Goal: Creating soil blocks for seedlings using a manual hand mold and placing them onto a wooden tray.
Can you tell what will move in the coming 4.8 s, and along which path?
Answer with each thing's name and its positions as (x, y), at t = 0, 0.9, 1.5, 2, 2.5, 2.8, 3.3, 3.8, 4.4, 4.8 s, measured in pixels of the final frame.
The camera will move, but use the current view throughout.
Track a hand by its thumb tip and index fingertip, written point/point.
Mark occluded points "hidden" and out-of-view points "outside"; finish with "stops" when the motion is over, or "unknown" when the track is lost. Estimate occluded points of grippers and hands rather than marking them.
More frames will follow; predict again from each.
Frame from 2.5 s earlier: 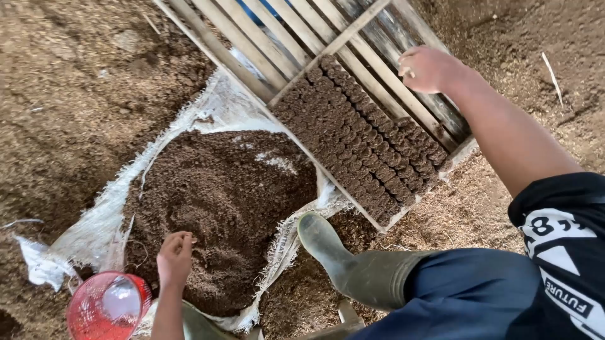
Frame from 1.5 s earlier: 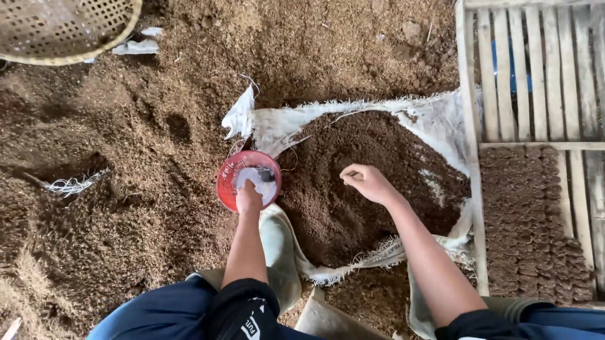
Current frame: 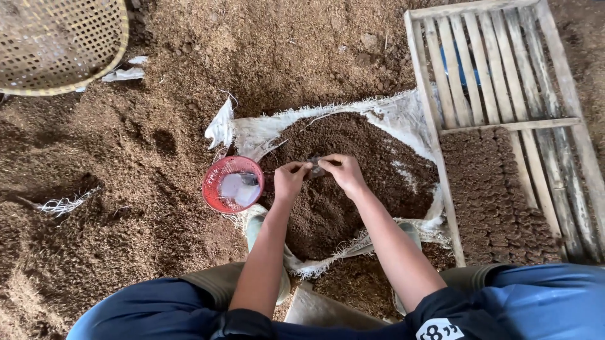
small clear plastic seedling bag: (316, 166) (316, 160) (319, 160) (322, 163) (320, 164) (319, 164) (315, 167) (300, 162) (308, 160) (319, 166)
left hand: (308, 164)/(309, 168) (311, 164)/(312, 166) (306, 158)/(304, 157) (319, 169)/(318, 167) (313, 169)/(315, 167) (314, 167)/(315, 166) (312, 171)/(316, 171) (300, 164)/(303, 161) (305, 165)/(312, 164) (319, 170)/(322, 166)
right hand: (319, 161)/(320, 162) (318, 167)/(321, 167) (326, 161)/(329, 164) (317, 164)/(323, 170) (328, 168)/(328, 171) (323, 168)/(324, 172) (319, 173)/(318, 177) (334, 163)/(331, 156) (308, 186)/(313, 176) (349, 137)/(344, 144)

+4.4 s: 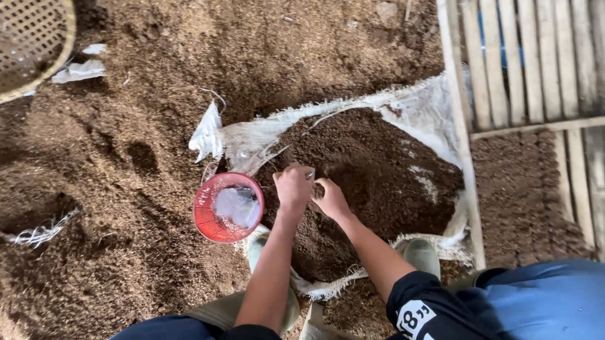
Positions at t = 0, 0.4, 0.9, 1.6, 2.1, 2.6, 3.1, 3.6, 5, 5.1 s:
small clear plastic seedling bag: (309, 174) (322, 181) (331, 191) (330, 192) (328, 188) (329, 184) (314, 190) (317, 190) (322, 187) (322, 187)
left hand: (306, 179)/(314, 179) (323, 186)/(326, 180) (331, 193)/(333, 190) (321, 194)/(328, 195) (319, 192)/(325, 189) (325, 189)/(327, 193) (308, 194)/(315, 190) (310, 195)/(315, 188) (315, 191)/(322, 181) (316, 191)/(323, 181)
right hand: (311, 196)/(315, 184) (356, 153)/(350, 159) (373, 141)/(361, 160) (372, 145)/(362, 173) (323, 168)/(328, 176) (328, 190)/(331, 178) (312, 225)/(317, 204) (339, 178)/(333, 195) (315, 193)/(319, 177) (321, 191)/(322, 176)

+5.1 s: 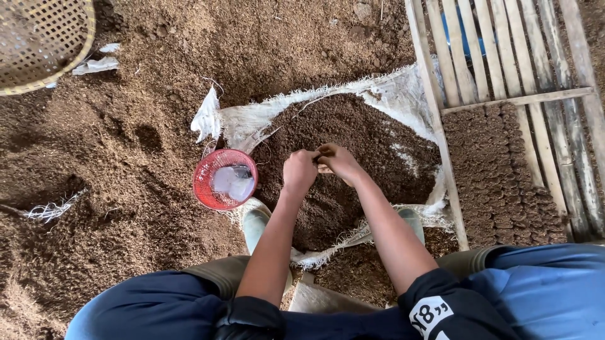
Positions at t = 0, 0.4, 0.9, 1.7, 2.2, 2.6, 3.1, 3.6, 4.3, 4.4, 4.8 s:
left hand: (312, 165)/(318, 157) (313, 159)/(314, 159) (314, 159)/(313, 156) (308, 157)/(312, 159) (312, 159)/(314, 161) (315, 159)/(316, 158) (315, 159)/(313, 157) (308, 156)/(311, 158) (326, 167)/(314, 145) (327, 172)/(317, 147) (324, 167)/(320, 152)
right hand: (316, 159)/(317, 150) (314, 158)/(317, 151) (316, 159)/(318, 153) (314, 155)/(315, 154) (317, 161)/(315, 160) (318, 162)/(315, 158) (319, 156)/(316, 152) (316, 157)/(314, 153) (324, 150)/(320, 146) (323, 150)/(320, 145) (324, 144)/(322, 138)

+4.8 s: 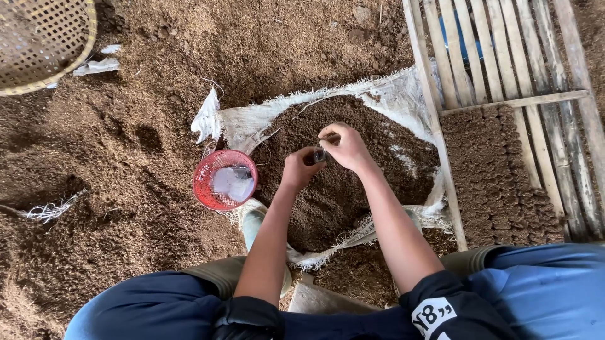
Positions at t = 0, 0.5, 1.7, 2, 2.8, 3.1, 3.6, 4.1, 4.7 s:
left hand: (323, 166)/(319, 152) (317, 161)/(317, 150) (323, 161)/(317, 148) (321, 161)/(314, 149) (316, 163)/(307, 148) (322, 166)/(313, 150) (334, 170)/(329, 154) stops
right hand: (323, 144)/(321, 138) (315, 155)/(318, 154) (321, 157)/(324, 153) (319, 143)/(322, 141) (319, 199)/(323, 191) (345, 141)/(342, 152) (354, 108)/(348, 122) stops

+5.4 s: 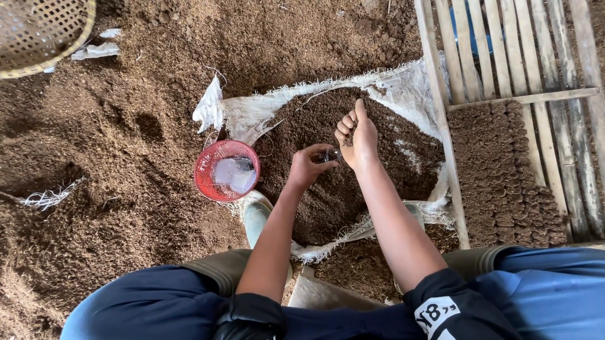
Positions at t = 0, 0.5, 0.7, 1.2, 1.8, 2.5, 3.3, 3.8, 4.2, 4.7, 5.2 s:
small clear plastic seedling bag: (328, 156) (325, 155) (326, 154) (326, 154) (326, 153) (318, 149) stops
left hand: (336, 164)/(332, 148) (335, 163)/(330, 147) (335, 162)/(329, 146) (335, 161)/(329, 146) (335, 161)/(328, 144) (324, 155)/(317, 139) (325, 153)/(318, 137) (323, 155)/(319, 139) (324, 155)/(319, 140) (322, 157)/(321, 143) (328, 154)/(322, 139)
right hand: (362, 101)/(357, 120) (365, 100)/(359, 123) (365, 100)/(358, 123) (363, 100)/(358, 123) (363, 100)/(358, 121) (327, 152)/(331, 139) (329, 134)/(331, 130) (332, 134)/(331, 135) (328, 148)/(328, 143) (332, 138)/(331, 135) (322, 150)/(326, 139)

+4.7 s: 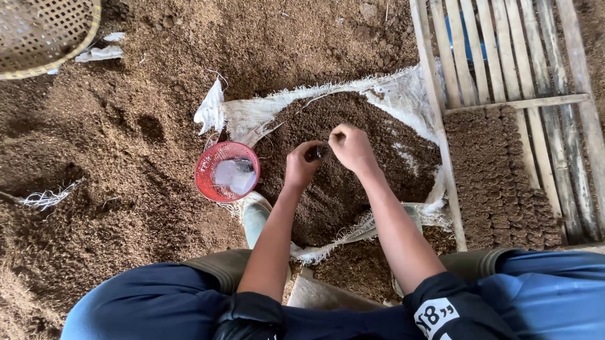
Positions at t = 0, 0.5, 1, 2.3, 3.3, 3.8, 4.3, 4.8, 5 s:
left hand: (322, 159)/(321, 145) (328, 156)/(322, 141) (327, 152)/(320, 140) (326, 151)/(318, 140) (322, 155)/(317, 142) (319, 159)/(310, 146) (328, 159)/(322, 145) (334, 166)/(328, 147) (332, 165)/(328, 147)
right hand: (332, 140)/(331, 137) (322, 152)/(326, 141) (322, 148)/(329, 143) (323, 146)/(325, 144) (324, 135)/(326, 138) (325, 209)/(324, 198) (357, 127)/(350, 139) (366, 105)/(354, 124) (366, 105)/(355, 126)

